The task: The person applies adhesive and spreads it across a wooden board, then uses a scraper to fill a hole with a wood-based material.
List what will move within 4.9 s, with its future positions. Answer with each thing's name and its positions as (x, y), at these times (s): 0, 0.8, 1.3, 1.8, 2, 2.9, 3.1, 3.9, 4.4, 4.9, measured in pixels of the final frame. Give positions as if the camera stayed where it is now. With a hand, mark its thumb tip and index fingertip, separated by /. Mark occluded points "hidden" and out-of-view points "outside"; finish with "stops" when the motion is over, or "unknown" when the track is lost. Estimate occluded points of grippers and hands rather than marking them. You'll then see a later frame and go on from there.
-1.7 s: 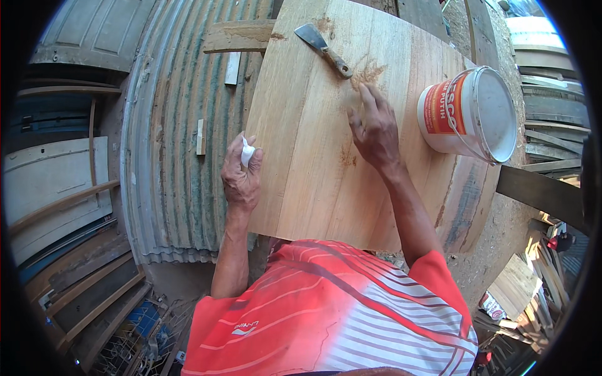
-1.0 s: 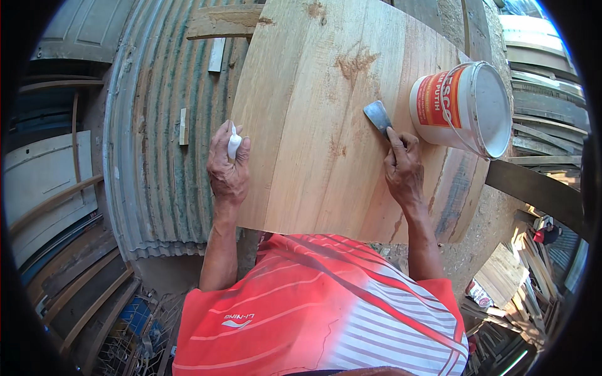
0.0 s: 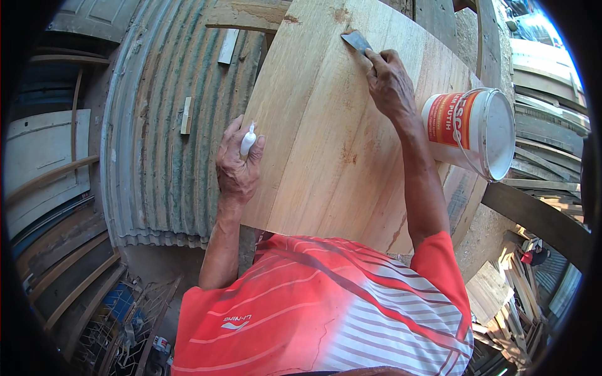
metal scraper with wooden handle: (367, 53) (398, 55) (396, 103) (407, 112) (403, 90) (407, 117) stops
right hand: (368, 71)/(367, 51) (403, 80)/(400, 57) (402, 121)/(400, 101) (405, 125)/(411, 108) (389, 106)/(399, 89) (321, 57)/(345, 32) (323, 50)/(349, 27) (335, 44)/(350, 22) (325, 47)/(346, 25) (323, 40)/(346, 19)

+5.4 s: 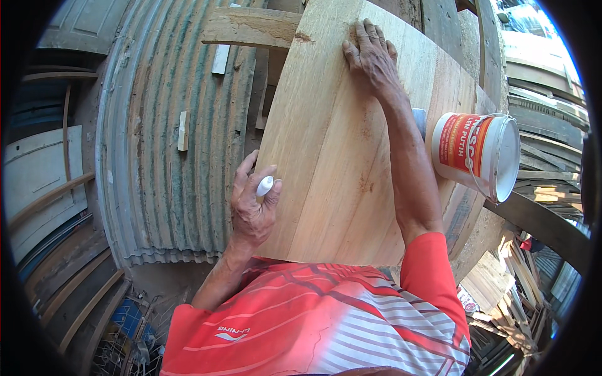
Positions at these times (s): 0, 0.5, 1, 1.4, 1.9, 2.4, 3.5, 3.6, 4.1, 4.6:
small white glue bottle with nozzle: (265, 186) (262, 186) (257, 182) (255, 184) (255, 187) (297, 161) (375, 69) stops
left hand: (279, 183)/(272, 168) (277, 185)/(273, 169) (277, 184)/(271, 160) (274, 188)/(268, 162) (273, 191)/(266, 165) (317, 171)/(319, 122) (300, 128)/(292, 89) stops
right hand: (342, 46)/(359, 23) (336, 55)/(358, 31) (361, 81)/(374, 58) (398, 151)/(403, 156) (410, 172)/(427, 163) (298, 181)/(303, 147) (374, 69)/(374, 76) stops

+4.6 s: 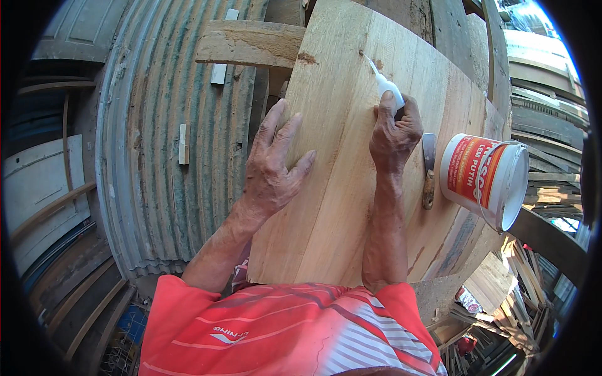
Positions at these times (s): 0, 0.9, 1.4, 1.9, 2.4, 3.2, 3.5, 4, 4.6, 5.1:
metal scraper with wooden handle: (429, 170) (429, 170) (429, 170) (429, 170) (429, 170) (429, 170) (429, 170) (429, 170) (407, 180) (399, 149)
small white glue bottle with nozzle: (388, 92) (361, 133) (342, 155) (392, 117) (391, 114) (391, 119) (380, 128) (333, 162) (321, 149) (322, 148)
left hand: (308, 156)/(299, 116) (314, 161)/(306, 125) (341, 166)/(337, 137) (334, 155)/(337, 132) (336, 155)/(338, 132) (336, 154)/(338, 132) (340, 154)/(338, 129) (338, 168)/(333, 153) (324, 156)/(321, 143) (330, 156)/(322, 144)
right hand: (388, 93)/(386, 99) (362, 141)/(357, 133) (341, 168)/(342, 154) (390, 121)/(390, 124) (389, 117)/(390, 121) (390, 122)/(390, 126) (378, 135)/(378, 132) (389, 186)/(401, 173) (399, 205)/(412, 183) (391, 168)/(400, 148)

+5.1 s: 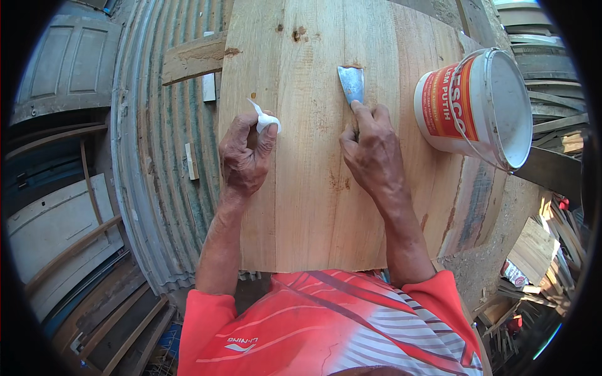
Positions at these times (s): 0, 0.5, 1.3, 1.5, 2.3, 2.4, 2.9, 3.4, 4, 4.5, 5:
metal scraper with wooden handle: (357, 104) (389, 51) (409, 170) (410, 183) (419, 175) (420, 174) (422, 177) (422, 177) (422, 177) hidden hidden
small white glue bottle with nozzle: (267, 123) (271, 120) (259, 121) (262, 124) (260, 119) (261, 119) (263, 116) (352, 221) (407, 210) (405, 136) (396, 98)
left hand: (275, 128)/(268, 120) (279, 129)/(270, 122) (267, 126)/(261, 120) (265, 126)/(259, 117) (265, 122)/(259, 113) (267, 123)/(261, 113) (269, 121)/(261, 109) (358, 233)/(357, 219) (368, 204)/(350, 167) (268, 168)/(234, 147) (261, 173)/(226, 155)
right hand: (353, 128)/(358, 104) (384, 69)/(389, 61) (399, 193)/(413, 166) (403, 206)/(417, 181) (416, 197)/(425, 174) (416, 196)/(426, 173) (416, 198)/(433, 180) (346, 235)/(353, 206) (403, 222)/(405, 207) (406, 140)/(400, 131) (398, 96)/(390, 99)

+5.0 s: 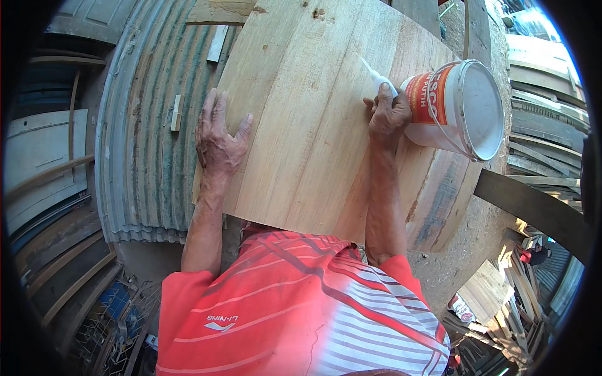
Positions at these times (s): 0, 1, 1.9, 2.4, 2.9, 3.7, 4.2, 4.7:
small white glue bottle with nozzle: (384, 86) (380, 87) (379, 90) (379, 90) (380, 91) (379, 94) (379, 97) (379, 99)
right hand: (386, 84)/(378, 87) (380, 82)/(375, 85) (380, 86)/(375, 89) (382, 88)/(375, 91) (382, 88)/(375, 94) (382, 93)/(375, 97) (382, 94)/(374, 99) (383, 97)/(376, 102)

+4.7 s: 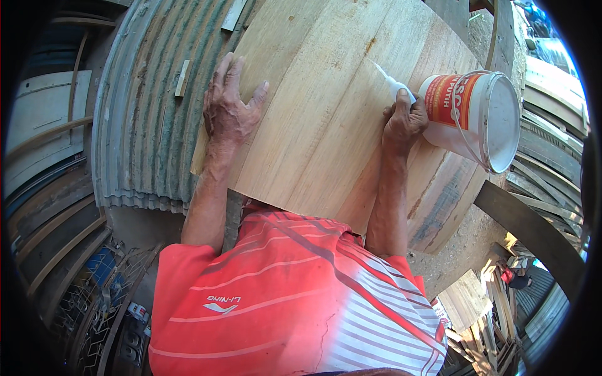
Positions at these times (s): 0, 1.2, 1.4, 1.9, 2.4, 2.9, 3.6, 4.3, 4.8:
small white glue bottle with nozzle: (400, 91) (399, 96) (398, 96) (398, 100) (398, 100) (397, 102) (394, 107) (395, 105) (394, 109)
right hand: (405, 89)/(396, 94) (403, 93)/(395, 98) (403, 94)/(394, 98) (402, 97)/(395, 101) (401, 98)/(394, 102) (401, 99)/(393, 103) (400, 104)/(393, 107) (399, 104)/(391, 106) (398, 109)/(392, 110)

